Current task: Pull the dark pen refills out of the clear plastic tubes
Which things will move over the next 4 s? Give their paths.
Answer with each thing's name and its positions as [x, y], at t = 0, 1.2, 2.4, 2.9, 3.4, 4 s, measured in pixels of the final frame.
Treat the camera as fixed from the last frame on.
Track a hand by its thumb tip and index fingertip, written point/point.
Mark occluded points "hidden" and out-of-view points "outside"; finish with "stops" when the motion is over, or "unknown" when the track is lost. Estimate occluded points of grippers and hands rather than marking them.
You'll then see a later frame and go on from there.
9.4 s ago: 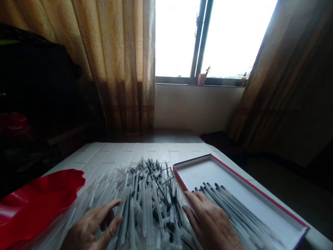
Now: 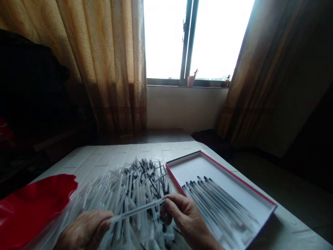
clear plastic pen tube: [137, 210] [117, 196] hidden hidden hidden hidden
right hand: [164, 198]/[158, 207] [167, 208]/[164, 212] [186, 187]/[183, 190] [194, 198]/[191, 195] [196, 202]/[191, 199] [199, 201]/[197, 200]

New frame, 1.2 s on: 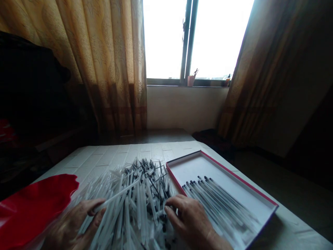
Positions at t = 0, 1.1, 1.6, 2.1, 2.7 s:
left hand: [101, 217]/[101, 203] [108, 225]/[113, 213] stops
right hand: [168, 208]/[165, 212] [186, 187]/[183, 190] [195, 198]/[192, 195] [197, 202]/[192, 199] [200, 201]/[197, 199]

